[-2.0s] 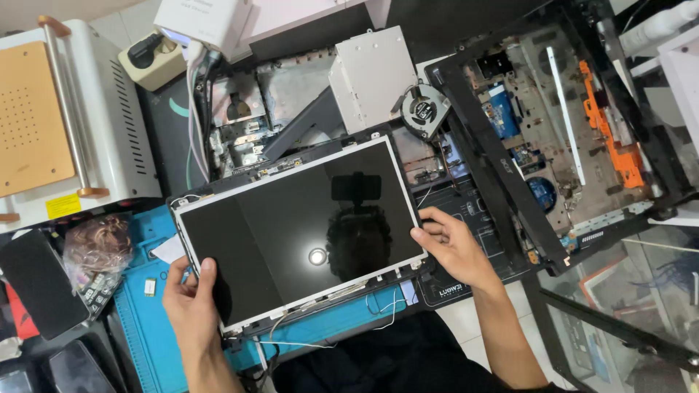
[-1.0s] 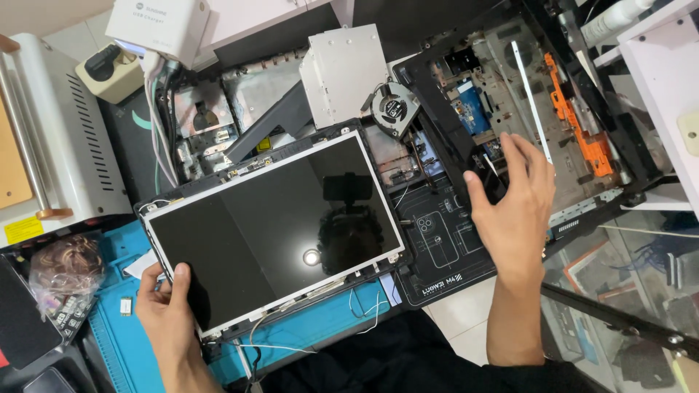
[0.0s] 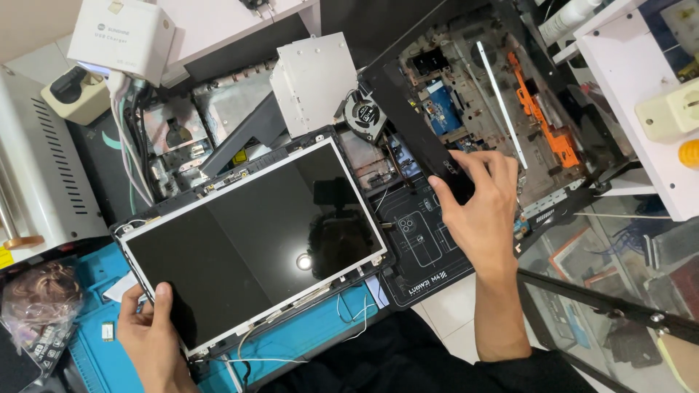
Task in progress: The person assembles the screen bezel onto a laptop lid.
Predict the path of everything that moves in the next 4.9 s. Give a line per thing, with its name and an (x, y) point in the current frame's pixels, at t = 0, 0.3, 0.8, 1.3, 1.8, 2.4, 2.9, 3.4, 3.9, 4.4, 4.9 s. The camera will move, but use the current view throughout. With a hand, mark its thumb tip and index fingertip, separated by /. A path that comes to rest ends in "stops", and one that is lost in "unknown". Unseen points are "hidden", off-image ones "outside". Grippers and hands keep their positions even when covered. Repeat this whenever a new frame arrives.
black Acer screen bezel: (502, 115) (502, 111) (406, 115) (238, 224) (237, 236) (244, 238) (255, 239) (251, 241) (253, 240) (251, 234) (243, 238)
left hand: (164, 287)/(156, 283) (164, 289)/(156, 285) (162, 289)/(157, 282) (163, 287)/(161, 288) (127, 295)/(150, 278) (154, 283)/(155, 270) (157, 286)/(152, 268) (157, 288)/(151, 268) (159, 289)/(147, 264) (162, 291)/(130, 267) (146, 287)/(125, 298)
right hand: (434, 182)/(450, 155) (435, 185)/(451, 155) (369, 237)/(365, 208) (285, 305)/(262, 281) (274, 312)/(255, 289) (280, 318)/(257, 291) (382, 200)/(383, 183) (378, 212)/(376, 206) (371, 233)/(368, 216) (379, 209)/(364, 204) (377, 212)/(358, 206)

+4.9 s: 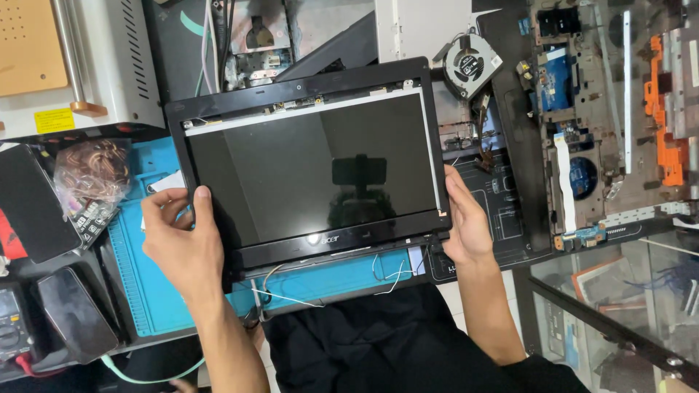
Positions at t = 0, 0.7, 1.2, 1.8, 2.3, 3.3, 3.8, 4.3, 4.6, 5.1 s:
left hand: (203, 189)/(181, 195) (199, 196)/(178, 196) (198, 199)/(182, 193) (194, 196)/(175, 193) (188, 195)/(171, 193) (186, 201)/(169, 181) (189, 198)/(191, 199) (184, 199)/(190, 199) (188, 199)/(183, 193) (191, 197)/(173, 192)
right hand: (453, 179)/(432, 167) (447, 179)/(428, 164) (449, 184)/(427, 163) (453, 182)/(425, 166) (446, 180)/(422, 177) (445, 179)/(419, 177) (423, 197)/(410, 177) (432, 189)/(416, 175) (423, 217)/(412, 174) (431, 198)/(413, 171)

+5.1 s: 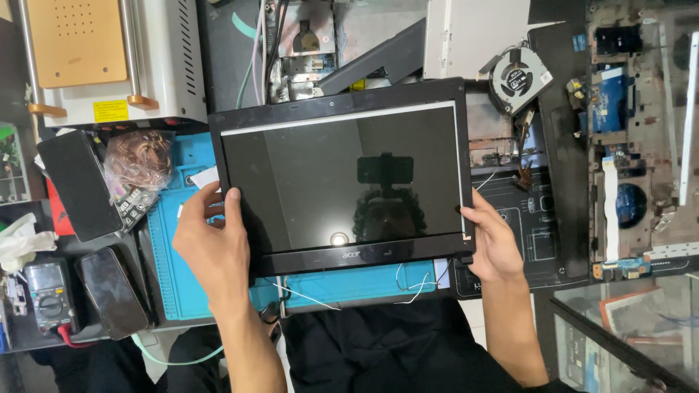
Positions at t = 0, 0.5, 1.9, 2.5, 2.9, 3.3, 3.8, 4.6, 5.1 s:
laptop lid with LCD panel: (343, 180) (343, 184) (346, 210) (347, 204) (346, 205) (338, 210) (334, 210) (335, 216) (342, 226)
black Acer screen bezel: (343, 178) (343, 182) (346, 208) (347, 203) (346, 204) (338, 210) (334, 210) (335, 216) (342, 226)
left hand: (232, 190)/(216, 184) (222, 186)/(219, 187) (207, 170)/(227, 190) (244, 196)/(236, 180) (241, 192)/(235, 183) (200, 167)/(215, 195) (200, 168)/(209, 201) (192, 170)/(201, 199) (212, 180)/(215, 199)
right hand: (467, 210)/(449, 181) (461, 204)/(444, 180) (458, 211)/(445, 189) (447, 216)/(444, 187) (442, 219)/(441, 188) (440, 219)/(436, 194) (447, 216)/(438, 192) (459, 212)/(437, 202) (463, 217)/(442, 207)

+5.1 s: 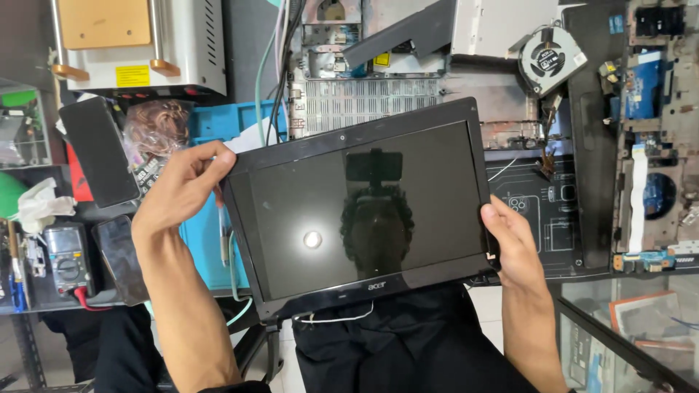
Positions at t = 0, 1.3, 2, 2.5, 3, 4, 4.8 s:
laptop lid with LCD panel: (360, 211) (352, 215) (338, 170) (333, 163) (343, 153) (343, 151) (337, 144)
black Acer screen bezel: (360, 211) (352, 215) (338, 170) (333, 163) (343, 153) (343, 151) (337, 144)
left hand: (232, 156)/(233, 175) (327, 141)/(306, 154) (462, 55)/(429, 67) (491, 61)/(461, 54) (493, 61)/(451, 55) (443, 258)/(442, 249) (442, 247)/(446, 237)
right hand: (486, 209)/(464, 198) (472, 210)/(450, 197) (476, 182)/(454, 168) (470, 179)/(448, 163) (461, 188)/(451, 156) (474, 187)/(454, 161) (472, 224)/(467, 177)

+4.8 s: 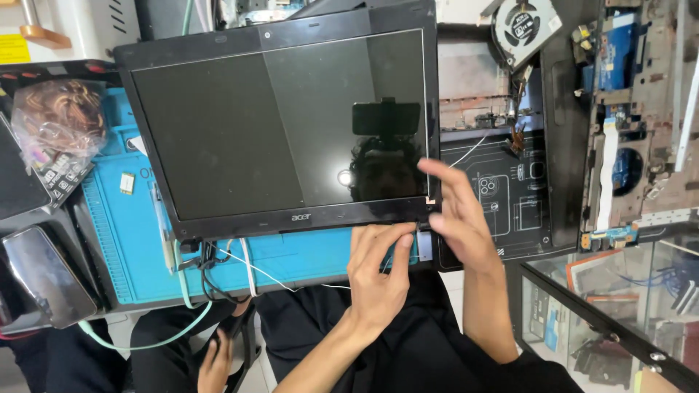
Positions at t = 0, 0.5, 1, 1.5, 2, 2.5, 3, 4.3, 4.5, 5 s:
laptop lid with LCD panel: (286, 126) (289, 127) (287, 124) (284, 122) (291, 123) (285, 128) (286, 129) (309, 104) (307, 103) (302, 105)
black Acer screen bezel: (286, 126) (289, 127) (287, 124) (284, 122) (291, 123) (285, 128) (286, 129) (309, 104) (307, 103) (302, 105)
left hand: (408, 236)/(412, 225) (418, 242)/(415, 227) (420, 235)/(417, 223) (419, 228)/(415, 216) (425, 230)/(422, 215) (426, 232)/(422, 218) (418, 225)/(420, 214) (434, 226)/(436, 215) (434, 223)/(435, 211) (432, 220)/(433, 208)
right hand: (440, 208)/(433, 157) (430, 238)/(421, 193) (434, 230)/(423, 191) (426, 229)/(422, 182) (431, 227)/(433, 169) (435, 226)/(435, 166) (452, 210)/(447, 149) (455, 175)/(450, 141) (457, 196)/(469, 138) (441, 218)/(439, 155)

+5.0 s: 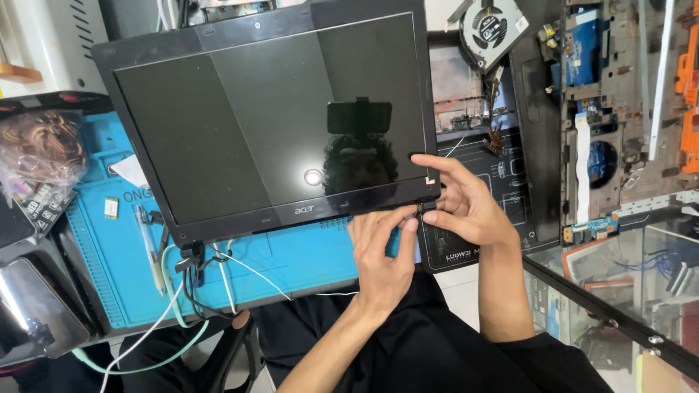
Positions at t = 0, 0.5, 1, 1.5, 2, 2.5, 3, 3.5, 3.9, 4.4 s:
laptop lid with LCD panel: (280, 120) (277, 120) (275, 123) (276, 122) (276, 123) (275, 126) (276, 128) (276, 128) (274, 129) (274, 135)
black Acer screen bezel: (280, 120) (277, 120) (275, 123) (276, 122) (276, 123) (275, 126) (276, 128) (276, 128) (274, 129) (274, 135)
left hand: (414, 222)/(413, 210) (423, 225)/(419, 209) (422, 222)/(414, 211) (423, 224)/(418, 209) (426, 225)/(421, 215) (423, 228)/(423, 215) (427, 227)/(425, 214) (420, 225)/(420, 216) (417, 221)/(418, 214) (422, 214)/(425, 201)
right hand: (424, 219)/(417, 158) (425, 218)/(423, 153) (438, 219)/(426, 149) (439, 219)/(430, 147) (440, 218)/(429, 146) (443, 215)/(427, 141) (440, 202)/(430, 140) (450, 214)/(430, 143) (441, 216)/(437, 138) (443, 212)/(430, 139)

